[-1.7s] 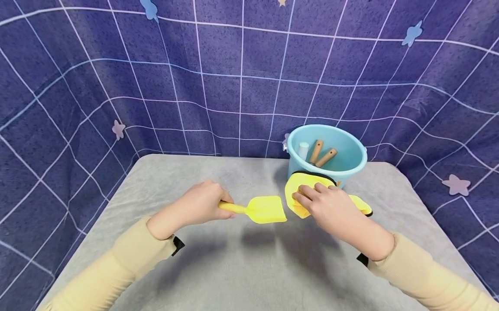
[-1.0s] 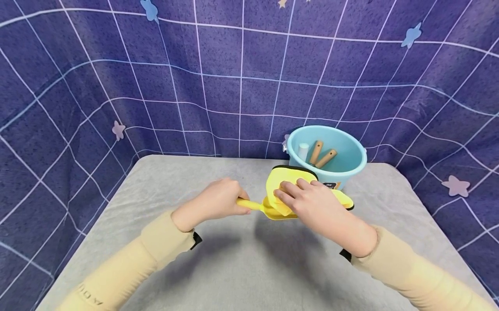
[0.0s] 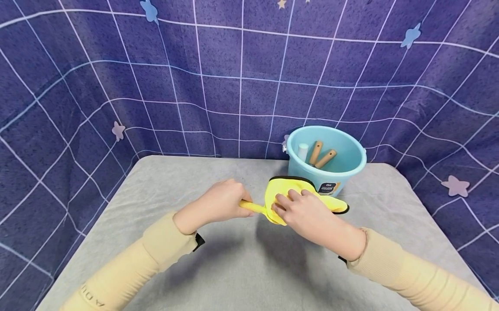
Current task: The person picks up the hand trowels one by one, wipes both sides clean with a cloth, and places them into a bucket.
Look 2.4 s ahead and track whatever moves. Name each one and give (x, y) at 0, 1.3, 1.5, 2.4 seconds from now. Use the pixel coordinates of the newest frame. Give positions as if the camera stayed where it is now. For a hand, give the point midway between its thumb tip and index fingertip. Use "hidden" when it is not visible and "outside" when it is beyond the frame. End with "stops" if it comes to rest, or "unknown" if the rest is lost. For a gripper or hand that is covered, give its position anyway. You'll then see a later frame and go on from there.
yellow plastic trowel: (263, 210) (258, 205) (258, 206) (264, 186)
yellow cloth with black trim: (298, 194) (313, 193) (316, 195) (303, 217)
left hand: (246, 213) (232, 211) (231, 211) (235, 194)
right hand: (275, 208) (292, 206) (294, 206) (294, 202)

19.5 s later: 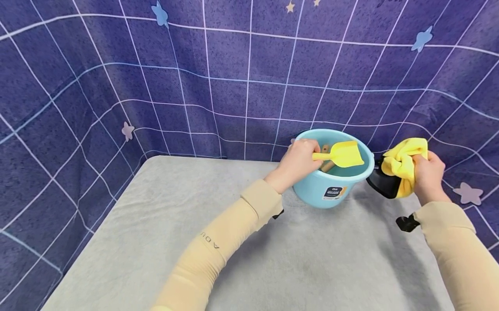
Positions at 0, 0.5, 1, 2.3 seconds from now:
yellow plastic trowel: (338, 155) (337, 162) (334, 166) hidden
yellow cloth with black trim: hidden (391, 181) (381, 194) (373, 199)

